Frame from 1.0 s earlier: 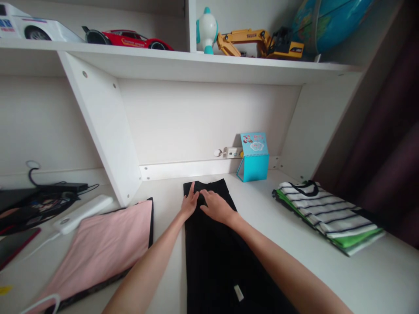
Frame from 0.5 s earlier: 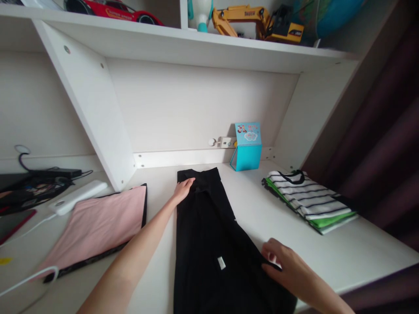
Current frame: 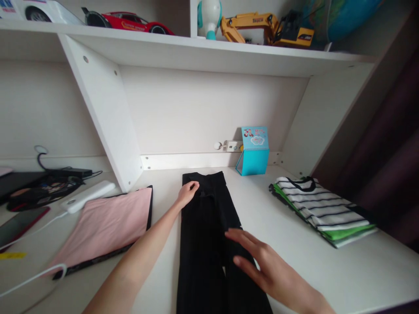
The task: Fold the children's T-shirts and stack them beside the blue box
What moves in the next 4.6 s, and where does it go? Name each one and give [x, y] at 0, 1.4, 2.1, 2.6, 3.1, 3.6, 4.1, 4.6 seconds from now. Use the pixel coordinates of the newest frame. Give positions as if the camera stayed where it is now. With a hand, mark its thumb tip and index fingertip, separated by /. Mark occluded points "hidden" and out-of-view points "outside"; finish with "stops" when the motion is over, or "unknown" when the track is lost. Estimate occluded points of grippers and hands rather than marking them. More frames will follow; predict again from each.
black T-shirt with colorful cartoon print: [211, 244] [210, 241] [210, 241] [216, 216] [211, 217] [223, 203] [222, 217] [212, 206]
left hand: [198, 185]/[200, 185] [204, 184]/[195, 177] unknown

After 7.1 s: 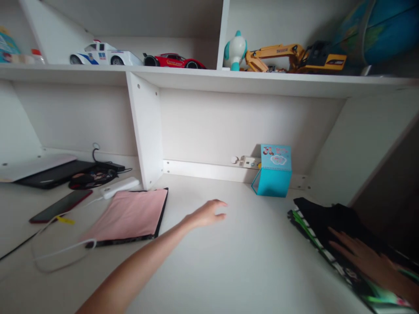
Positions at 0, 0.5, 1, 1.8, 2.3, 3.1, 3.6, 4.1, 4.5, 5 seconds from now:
pink T-shirt with lettering: [131, 215] [134, 215] [136, 216] [253, 230] [242, 230] [214, 253] [214, 253] [212, 245] stops

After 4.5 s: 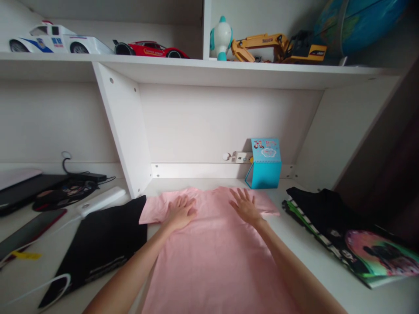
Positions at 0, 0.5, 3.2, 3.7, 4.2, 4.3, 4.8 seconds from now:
pink T-shirt with lettering: [213, 251] [213, 251] [213, 251] [244, 251] [247, 258] [242, 259] [230, 265]
left hand: [196, 212]/[195, 200] [186, 204]/[182, 195] [212, 210]/[209, 199] [211, 211]/[210, 199] [212, 212]/[209, 196] [210, 210]/[208, 192] [202, 201]/[205, 194]
right hand: [236, 202]/[236, 193] [239, 207]/[243, 199] unknown

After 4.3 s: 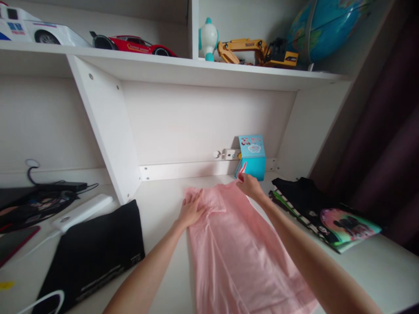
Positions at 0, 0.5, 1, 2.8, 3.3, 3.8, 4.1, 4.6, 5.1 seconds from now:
pink T-shirt with lettering: [239, 249] [230, 256] [227, 257] hidden [225, 218] [220, 225] [230, 177] [249, 250] [232, 231]
left hand: [205, 207]/[201, 191] [197, 199]/[199, 193] [200, 206]/[200, 194] unknown
right hand: [237, 183]/[239, 181] [234, 239]/[231, 222] [251, 261]/[241, 236] unknown

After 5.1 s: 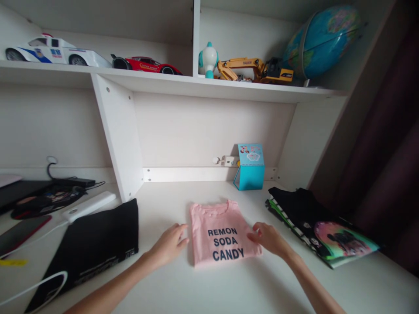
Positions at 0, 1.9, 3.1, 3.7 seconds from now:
pink T-shirt with lettering: [224, 235] hidden [359, 246] [359, 246]
black T-shirt with white print: [92, 246] [98, 244] [273, 264] hidden
left hand: [187, 240]/[192, 229] [119, 220]/[117, 223] [203, 272]/[200, 270] [193, 186]/[193, 169]

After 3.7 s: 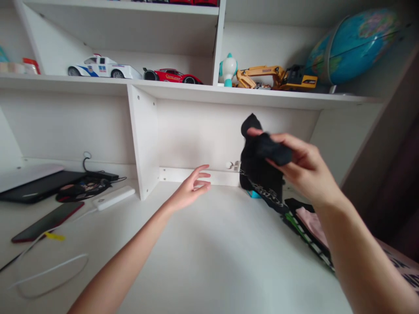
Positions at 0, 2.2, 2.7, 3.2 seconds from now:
black T-shirt with white print: [263, 167] hidden [245, 228] [221, 222]
left hand: [208, 186]/[208, 170] [181, 192]/[184, 200] [190, 197]/[195, 203] [177, 170]/[180, 168]

